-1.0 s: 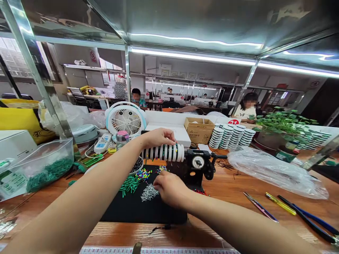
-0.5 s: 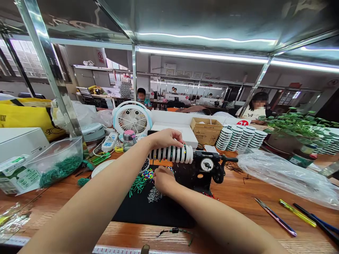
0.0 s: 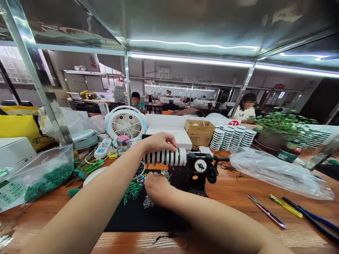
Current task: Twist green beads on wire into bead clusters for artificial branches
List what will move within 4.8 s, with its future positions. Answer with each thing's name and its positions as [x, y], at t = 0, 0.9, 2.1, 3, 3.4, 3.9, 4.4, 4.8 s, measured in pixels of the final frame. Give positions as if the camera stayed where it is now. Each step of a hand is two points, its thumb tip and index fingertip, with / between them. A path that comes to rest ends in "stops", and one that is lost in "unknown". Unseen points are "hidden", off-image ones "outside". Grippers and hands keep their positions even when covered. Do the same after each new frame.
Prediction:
left hand: [177, 151]/[176, 149] [178, 152]/[176, 150] [173, 142]/[177, 142] [170, 148]/[177, 138] [165, 164]/[175, 163] [166, 169]/[176, 169] [171, 150]/[173, 151] [170, 150]/[173, 151]
right hand: [151, 186]/[149, 186] [180, 145]/[180, 148] [180, 152]/[171, 150] [183, 147]/[181, 145] [183, 159]/[179, 147] [183, 160]/[179, 147] [167, 171]/[166, 171] [151, 186]/[150, 187]

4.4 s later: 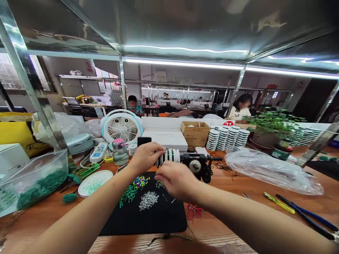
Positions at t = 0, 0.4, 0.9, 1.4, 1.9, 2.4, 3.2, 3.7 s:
row of white spools on winder spindle: [162, 157] [159, 160] [159, 159] [159, 160] [159, 160] [153, 159] [158, 158] [161, 157]
right hand: [160, 172]/[160, 173] [146, 189]/[146, 190] [143, 192]/[145, 194] [166, 154]/[165, 157] [165, 150]/[166, 153] [163, 150]/[164, 152] [160, 154]/[164, 154] [225, 161]/[220, 153]

